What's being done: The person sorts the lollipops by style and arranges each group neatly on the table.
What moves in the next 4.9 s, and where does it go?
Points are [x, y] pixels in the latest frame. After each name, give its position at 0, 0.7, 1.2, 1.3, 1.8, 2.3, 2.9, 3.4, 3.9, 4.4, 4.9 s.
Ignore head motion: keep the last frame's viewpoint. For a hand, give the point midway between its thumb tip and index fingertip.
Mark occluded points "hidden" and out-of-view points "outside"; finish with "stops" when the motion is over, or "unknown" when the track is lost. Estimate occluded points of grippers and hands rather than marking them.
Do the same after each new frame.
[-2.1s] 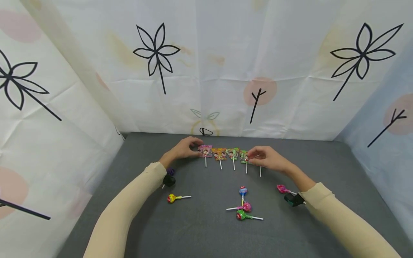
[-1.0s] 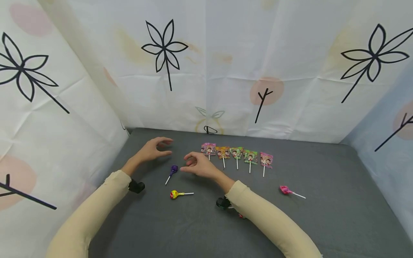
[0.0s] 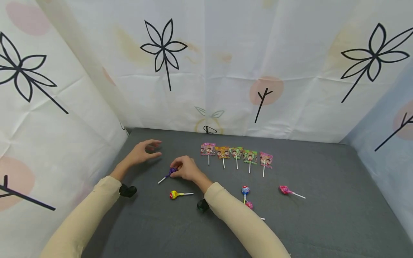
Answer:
purple round lollipop: [170, 172] [178, 164] [201, 162] [206, 163] [237, 167] [237, 175] [211, 177] [206, 176] stops
left hand: [159, 148] [164, 149] [171, 146] [174, 145] [190, 143] [206, 145] [209, 147] stops
right hand: [169, 172] [178, 163] [198, 160] [204, 161] [233, 164] [234, 171] [210, 173] [204, 174] [204, 173] [201, 174] [187, 191]

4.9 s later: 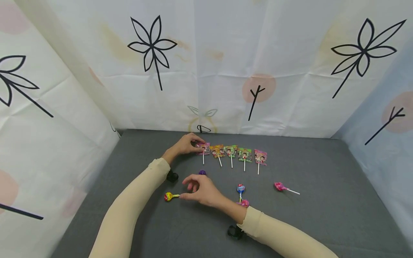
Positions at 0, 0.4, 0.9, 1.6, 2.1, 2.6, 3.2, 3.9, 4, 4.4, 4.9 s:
yellow round lollipop: [172, 196] [172, 196] [172, 196] [174, 196] [187, 184] [204, 179] [215, 174] [212, 177] [211, 177] [209, 170] [209, 170]
right hand: [181, 192] [175, 200] [173, 200] [174, 197] [186, 184] [204, 180] [214, 177] [212, 181] [212, 184] [216, 185] [213, 176]

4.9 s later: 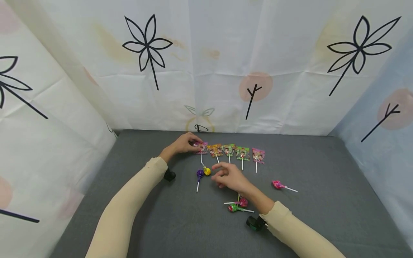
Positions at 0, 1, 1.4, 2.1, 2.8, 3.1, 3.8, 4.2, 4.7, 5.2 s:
yellow round lollipop: [206, 169] [208, 176] [208, 176] [207, 183] [208, 177] stops
right hand: [211, 175] [207, 175] [207, 174] [205, 186] [206, 183] [206, 184] [226, 181] [237, 183] [239, 185] [238, 187]

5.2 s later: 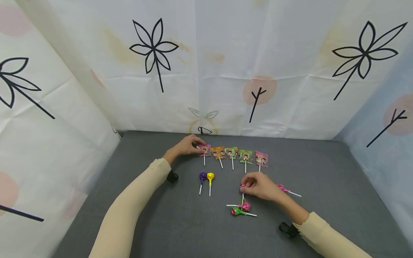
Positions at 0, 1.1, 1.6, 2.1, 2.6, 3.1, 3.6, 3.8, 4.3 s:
blue round lollipop with yellow stick: [243, 191] [230, 182] [219, 182] stops
pink round lollipop: [243, 206] [243, 206] [243, 206] [243, 206] [243, 206] [243, 206] [243, 206] [243, 206] [243, 197]
right hand: [241, 190] [227, 179] [217, 180] [216, 179] [226, 180] [238, 190] [244, 203] [245, 206] [246, 200]

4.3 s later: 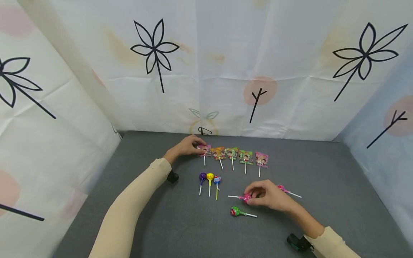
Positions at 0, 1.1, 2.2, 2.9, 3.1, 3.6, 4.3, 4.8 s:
pink round lollipop: [243, 197] [233, 186] [224, 184] [226, 183] stops
right hand: [245, 201] [235, 183] [223, 182] [227, 181] [232, 182] [238, 193] [235, 205] [232, 209]

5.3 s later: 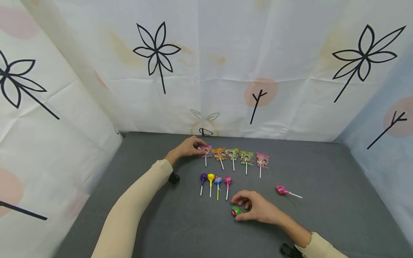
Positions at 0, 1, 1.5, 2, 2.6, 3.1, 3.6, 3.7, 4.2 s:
green round lollipop: [238, 212] [237, 211] [238, 208] [240, 202] [242, 192] [239, 189] [237, 187] stops
right hand: [233, 212] [233, 214] [233, 210] [236, 204] [238, 191] [237, 187] [236, 183] stops

